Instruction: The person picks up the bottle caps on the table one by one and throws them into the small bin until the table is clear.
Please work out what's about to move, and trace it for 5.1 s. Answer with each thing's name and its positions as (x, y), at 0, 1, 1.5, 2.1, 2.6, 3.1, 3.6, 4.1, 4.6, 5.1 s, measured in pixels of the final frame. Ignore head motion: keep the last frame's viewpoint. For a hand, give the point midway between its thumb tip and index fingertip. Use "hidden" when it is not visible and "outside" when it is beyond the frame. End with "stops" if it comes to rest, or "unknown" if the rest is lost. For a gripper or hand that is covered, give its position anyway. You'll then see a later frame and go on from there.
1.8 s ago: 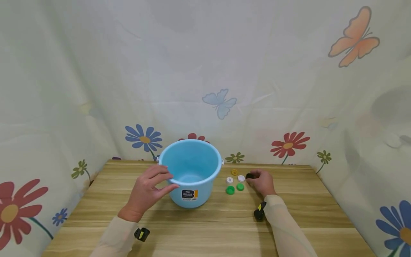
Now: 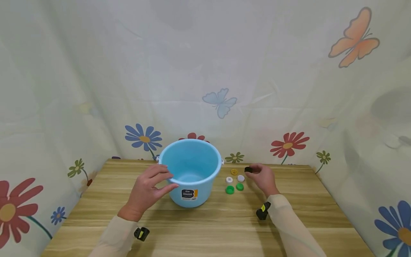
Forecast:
black bottle cap: (248, 169) (241, 163) (237, 160) (232, 158) (228, 156) (223, 156) (219, 156) (215, 156) (212, 156) (211, 155)
right hand: (243, 169) (235, 163) (232, 160) (226, 158) (222, 157) (217, 156) (213, 156) (210, 156) (207, 156) (206, 155)

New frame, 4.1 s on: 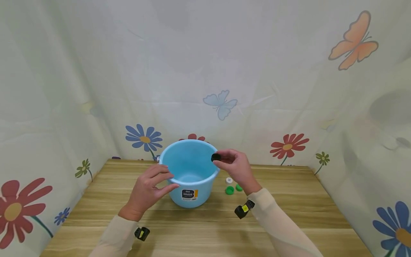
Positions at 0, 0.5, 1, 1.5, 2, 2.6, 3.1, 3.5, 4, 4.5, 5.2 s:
right hand: (211, 157) (208, 156) (206, 155) (205, 155) (205, 154) (208, 153) (212, 154) (217, 154) (222, 156) (227, 159) (233, 163)

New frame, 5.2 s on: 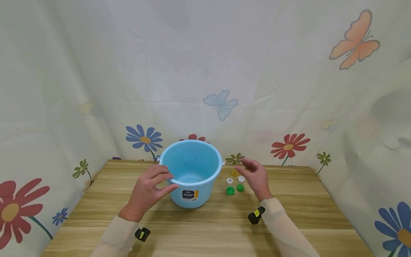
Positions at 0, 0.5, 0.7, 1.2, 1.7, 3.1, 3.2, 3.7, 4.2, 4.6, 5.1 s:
right hand: (234, 163) (238, 165) (239, 166) (238, 170) (237, 174) stops

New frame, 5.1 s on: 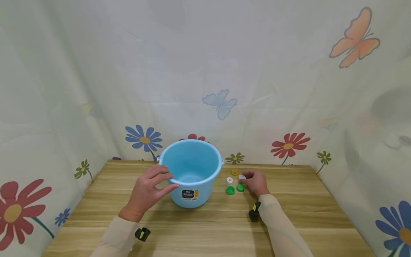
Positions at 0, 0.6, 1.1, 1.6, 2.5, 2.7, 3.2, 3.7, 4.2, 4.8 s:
white bottle cap: (241, 177) (244, 177) (247, 176) (245, 171) (239, 162) (238, 160) (233, 157) (227, 156) (220, 155) (211, 154)
right hand: (236, 176) (239, 176) (241, 175) (239, 170) (233, 161) (232, 160) (227, 157) (221, 155) (214, 155) (206, 153)

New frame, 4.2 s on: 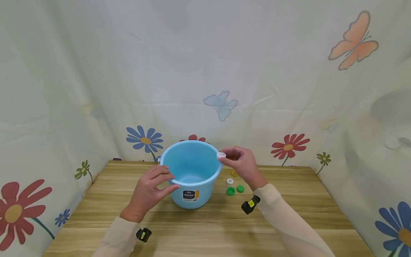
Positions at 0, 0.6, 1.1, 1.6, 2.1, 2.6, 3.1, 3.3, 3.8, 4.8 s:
white bottle cap: (221, 155) (213, 154) (210, 155) (209, 154) (208, 154) hidden hidden hidden hidden hidden
right hand: (216, 155) (207, 153) (205, 154) (204, 154) (203, 154) (204, 151) (207, 151) (210, 151) (218, 153) (229, 166)

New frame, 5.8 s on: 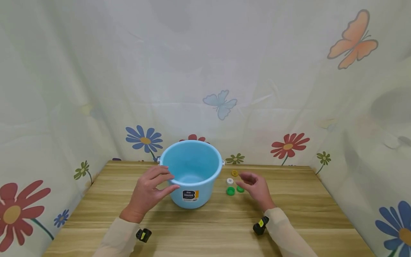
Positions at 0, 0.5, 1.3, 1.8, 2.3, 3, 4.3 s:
right hand: (234, 176) (235, 179) (235, 184) (234, 186) (234, 186) (234, 186) (236, 183)

